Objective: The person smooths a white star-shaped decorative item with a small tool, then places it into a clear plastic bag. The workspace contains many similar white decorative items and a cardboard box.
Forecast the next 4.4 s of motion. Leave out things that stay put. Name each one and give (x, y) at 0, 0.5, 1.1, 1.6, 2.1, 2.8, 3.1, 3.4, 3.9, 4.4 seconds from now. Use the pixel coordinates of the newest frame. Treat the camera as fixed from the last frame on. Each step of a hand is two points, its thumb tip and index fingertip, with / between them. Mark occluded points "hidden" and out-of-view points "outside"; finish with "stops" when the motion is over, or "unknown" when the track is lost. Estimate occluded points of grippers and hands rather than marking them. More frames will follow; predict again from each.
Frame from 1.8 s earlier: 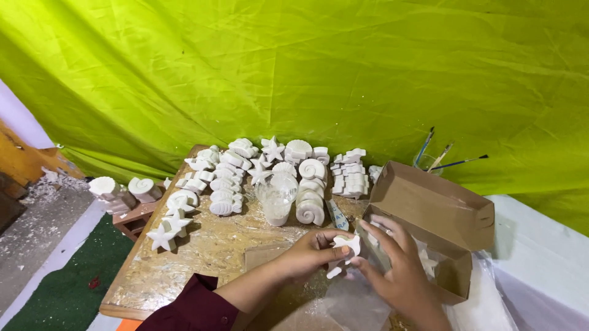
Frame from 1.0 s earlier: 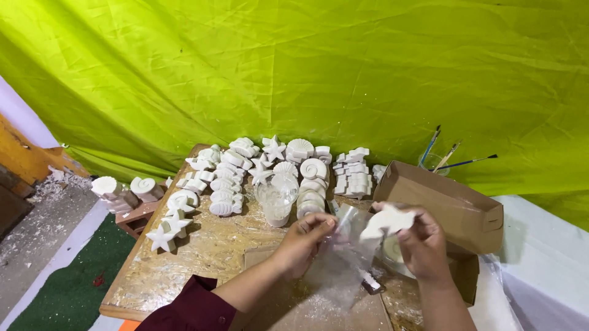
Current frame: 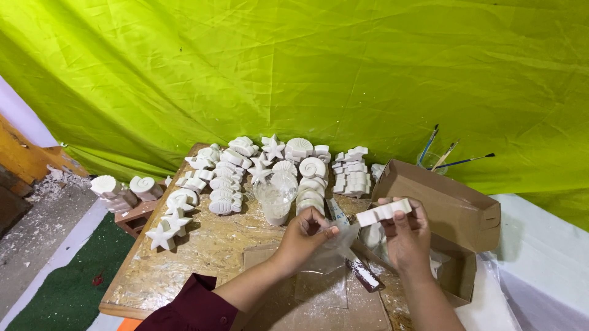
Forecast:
white dolphin-shaped plaster figure: (384, 212) (374, 216) (369, 222) (367, 224) (359, 232) (349, 238) (351, 238) (350, 241) (336, 261) (334, 260)
clear plastic bag: (329, 250) (327, 260) (323, 268) (322, 274) (326, 284) (323, 290) (325, 290) (318, 292) (311, 295) (315, 295)
left hand: (333, 232)/(322, 230) (332, 233)/(337, 231) (337, 240)/(340, 238) (337, 241)/(338, 237) (337, 232)/(337, 235) (341, 243)/(333, 244) (340, 242)/(329, 243) (340, 242)/(337, 240) (340, 241)/(339, 242) (338, 238)/(336, 238)
right hand: (401, 214)/(401, 200) (382, 213)/(387, 204) (371, 221)/(381, 206) (363, 227)/(374, 213) (358, 228)/(367, 214) (347, 231)/(349, 225) (357, 223)/(357, 219) (354, 227)/(354, 221) (343, 240)/(341, 234) (342, 240)/(333, 240)

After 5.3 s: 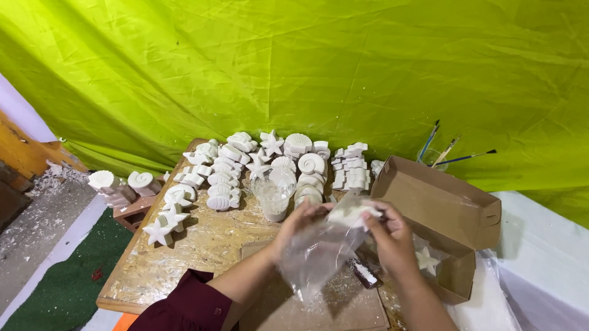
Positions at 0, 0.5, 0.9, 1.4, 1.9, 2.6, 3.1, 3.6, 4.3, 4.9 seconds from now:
white dolphin-shaped plaster figure: (352, 214) (362, 206) (354, 209) (347, 207) (340, 213) (328, 214) (323, 210) (325, 217) (339, 211) (329, 215)
clear plastic bag: (324, 246) (324, 209) (326, 209) (319, 206) (317, 199) (307, 198) (307, 197) (316, 196) (334, 195) (319, 201)
left hand: (306, 199)/(338, 207) (270, 200)/(328, 191) (272, 194)/(335, 194) (266, 194)/(327, 192) (266, 195)/(324, 187) (325, 221)/(331, 217) (333, 235)/(332, 214) (338, 246)/(332, 212) (330, 226)/(339, 224) (347, 258)/(347, 228)
right hand: (367, 217)/(365, 202) (375, 212)/(376, 200) (369, 214)/(371, 205) (374, 215)/(364, 199) (360, 233)/(355, 211) (345, 242)/(343, 216) (339, 243)/(340, 215) (337, 249)/(341, 204) (344, 245)/(350, 223) (343, 247)/(340, 220)

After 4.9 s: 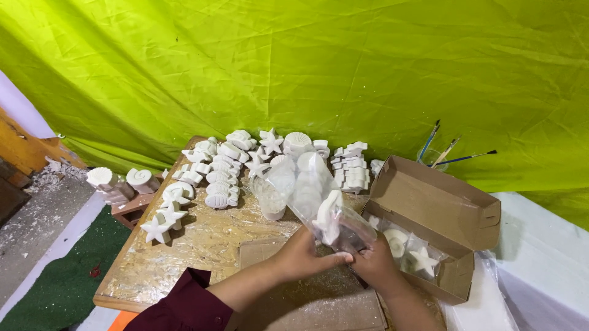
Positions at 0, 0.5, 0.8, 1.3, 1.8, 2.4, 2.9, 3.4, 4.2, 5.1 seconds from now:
white dolphin-shaped plaster figure: (329, 216) (347, 217) (335, 224) (321, 219) (318, 214) (329, 204) (337, 222) (330, 218) (337, 208) (337, 216)
clear plastic bag: (318, 201) (337, 208) (327, 213) (317, 211) (315, 207) (329, 203) (347, 218) (335, 217) (337, 212) (348, 221)
left hand: (347, 259)/(346, 229) (287, 197)/(327, 187) (313, 210)/(330, 211) (330, 237)/(331, 228) (335, 241)/(329, 223) (336, 235)/(337, 209) (330, 225)/(332, 216) (326, 226)/(332, 225) (329, 226)/(341, 228) (329, 224)/(331, 220)
right hand: (343, 248)/(339, 220) (366, 229)/(362, 215) (357, 233)/(354, 212) (338, 242)/(343, 208) (341, 243)/(339, 210) (348, 224)/(356, 193) (384, 218)/(384, 209) (344, 245)/(345, 216) (346, 233)/(353, 214) (360, 239)/(362, 215)

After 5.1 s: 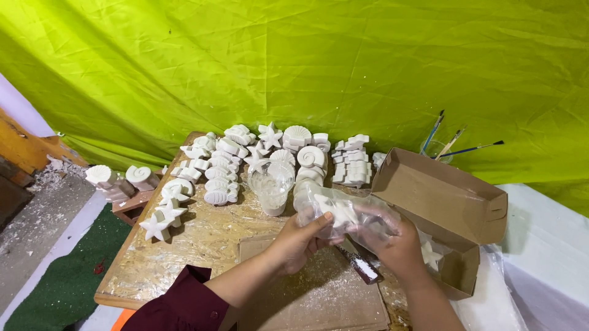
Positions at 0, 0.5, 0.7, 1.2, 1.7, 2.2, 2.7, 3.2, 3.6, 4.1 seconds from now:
white dolphin-shaped plaster figure: (336, 211) (332, 216) (329, 215) (326, 218) (324, 210) (322, 204) (332, 217) (326, 219) (329, 221) (327, 209)
clear plastic bag: (347, 216) (350, 213) (345, 216) (339, 221) (335, 214) (339, 213) (347, 219) (344, 223) (339, 227) (337, 223)
left hand: (328, 219)/(331, 215) (324, 214)/(329, 206) (319, 210)/(324, 207) (325, 219)/(317, 202) (332, 234)/(309, 183) (331, 231)/(313, 185) (327, 223)/(328, 210) (324, 221)/(325, 206) (330, 228)/(324, 205) (320, 214)/(321, 203)
right hand: (359, 234)/(361, 210) (403, 207)/(391, 213) (395, 223)/(354, 222) (344, 242)/(344, 222) (330, 235)/(340, 216) (348, 233)/(351, 206) (370, 224)/(355, 220) (378, 242)/(348, 238) (370, 254)/(346, 255) (354, 252)/(330, 240)

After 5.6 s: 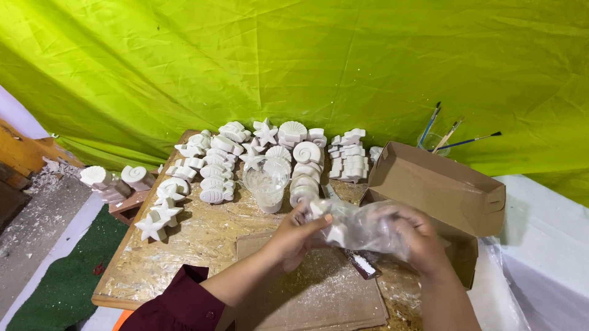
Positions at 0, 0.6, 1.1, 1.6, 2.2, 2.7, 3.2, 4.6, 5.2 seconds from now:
white dolphin-shaped plaster figure: (329, 223) (332, 233) (331, 230) (332, 238) (331, 243) (339, 246) (333, 225) (330, 239) (326, 239)
clear plastic bag: (354, 226) (355, 217) (357, 218) (367, 223) (365, 236) (374, 229) (359, 196) (339, 222) (337, 218)
left hand: (327, 221)/(327, 200) (329, 223)/(322, 218) (326, 223)/(320, 214) (329, 228)/(326, 211) (333, 231)/(325, 212) (338, 236)/(333, 224) (325, 211)/(315, 207) (320, 214)/(323, 208) (319, 212)/(317, 210)
right hand: (392, 224)/(381, 215) (407, 205)/(394, 196) (407, 208)/(407, 182) (431, 199)/(426, 191) (400, 226)/(387, 200) (438, 187)/(429, 180) (368, 220)/(372, 219) (361, 216)/(359, 210) (349, 225)/(351, 224)

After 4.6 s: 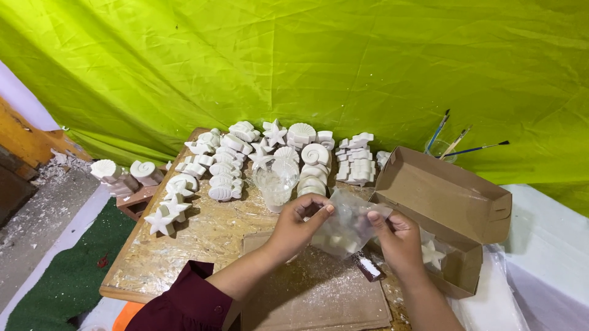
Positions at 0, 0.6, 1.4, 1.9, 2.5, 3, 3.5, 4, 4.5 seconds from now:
white dolphin-shaped plaster figure: (339, 238) (335, 238) (334, 237) (335, 241) (336, 241) (337, 239) (337, 239) (336, 247) (321, 263)
clear plastic bag: (348, 222) (346, 218) (343, 216) (345, 220) (339, 234) (340, 230) (342, 229) (335, 240) (319, 274)
left hand: (330, 214)/(333, 207) (329, 212)/(327, 209) (321, 201)/(324, 192) (333, 219)/(333, 199) (329, 220)/(336, 211) (330, 216)/(331, 214) (329, 215)/(332, 210) (321, 222)/(323, 224) (301, 284)/(305, 283)
right hand: (370, 216)/(368, 211) (358, 226)/(359, 224) (372, 210)/(377, 179) (363, 235)/(360, 208) (364, 231)/(362, 232) (368, 228)/(366, 227) (361, 233)/(360, 234) (357, 245)/(357, 246) (336, 310)/(330, 298)

